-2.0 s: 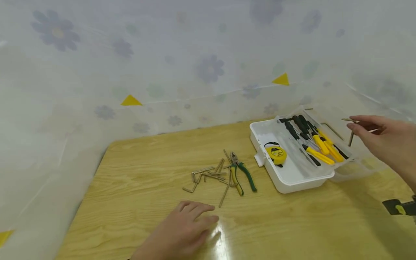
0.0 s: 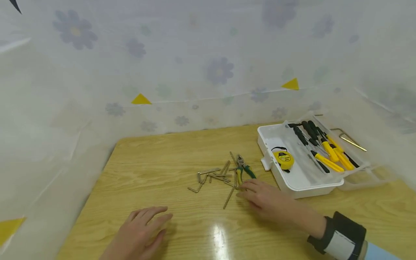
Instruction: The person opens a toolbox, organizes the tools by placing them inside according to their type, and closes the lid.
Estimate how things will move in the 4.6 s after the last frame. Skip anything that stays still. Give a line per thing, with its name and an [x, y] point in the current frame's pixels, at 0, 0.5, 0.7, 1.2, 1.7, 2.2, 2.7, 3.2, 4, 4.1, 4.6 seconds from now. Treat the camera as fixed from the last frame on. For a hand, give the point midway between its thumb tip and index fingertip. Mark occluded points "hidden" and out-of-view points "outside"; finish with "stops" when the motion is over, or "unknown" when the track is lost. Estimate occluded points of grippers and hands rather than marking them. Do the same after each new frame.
brass hex key: [235, 178] [237, 181] [240, 185] [253, 195] [268, 204] [261, 204] [285, 186] [383, 154] hidden hidden hidden
long brass hex key: [229, 196] [236, 212] [236, 211] [241, 209] stops
left hand: [173, 223] [170, 225] [171, 225] [172, 224] [173, 224] [173, 224] [176, 219] [212, 228] [219, 235] [218, 234] [195, 222]
right hand: [246, 196] [240, 206] [244, 209] [255, 209] [281, 211] [267, 206] [278, 187] [366, 148] [369, 147] [368, 146] [289, 170]

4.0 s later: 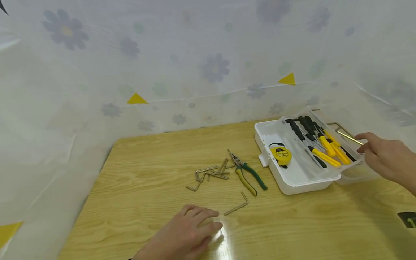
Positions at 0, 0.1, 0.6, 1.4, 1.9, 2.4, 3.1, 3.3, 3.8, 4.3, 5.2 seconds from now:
long brass hex key: [239, 207] [239, 207] [239, 207] [242, 202] [244, 199] [295, 170] [369, 142] [371, 146] [364, 147] [357, 145] [363, 148]
left hand: [218, 233] [217, 232] [194, 221] [175, 221] [176, 220] [176, 218] [220, 231] [223, 233] [218, 232] [214, 230] unknown
right hand: [365, 142] [364, 140] [287, 167] [229, 212] [247, 195] [308, 156] [375, 123] [369, 128] [365, 140] [360, 143] unknown

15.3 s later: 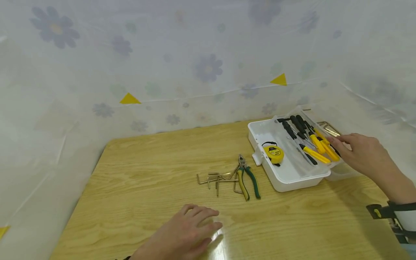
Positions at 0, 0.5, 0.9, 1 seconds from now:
brass hex key: [333, 132] [326, 125] [323, 123] hidden
right hand: [335, 141] [330, 136] [328, 130] unknown

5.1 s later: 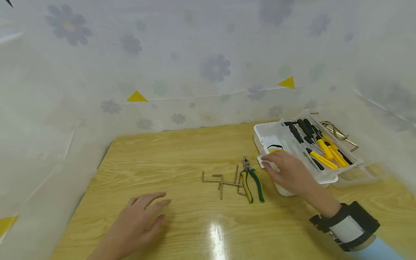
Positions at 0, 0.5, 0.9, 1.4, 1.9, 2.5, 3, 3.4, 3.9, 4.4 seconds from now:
brass hex key: [231, 184] [231, 184] [226, 192] [228, 191] [273, 165] [356, 144] [341, 136] [338, 133] hidden hidden
small brass hex key: [222, 187] [222, 187] [222, 187] [222, 187] [222, 187] [222, 187] [222, 187] [222, 187] [222, 187] [215, 194]
small brass hex key: [239, 188] [239, 188] [232, 199] [221, 193] stops
left hand: [170, 210] [158, 211] [161, 211] [160, 211] [165, 210] [201, 215] [201, 215] [196, 214] [171, 212] [167, 214]
right hand: [266, 163] [246, 186] [236, 197] [229, 193] [281, 158] [369, 141] [351, 143] [349, 142] [238, 173] [219, 185]

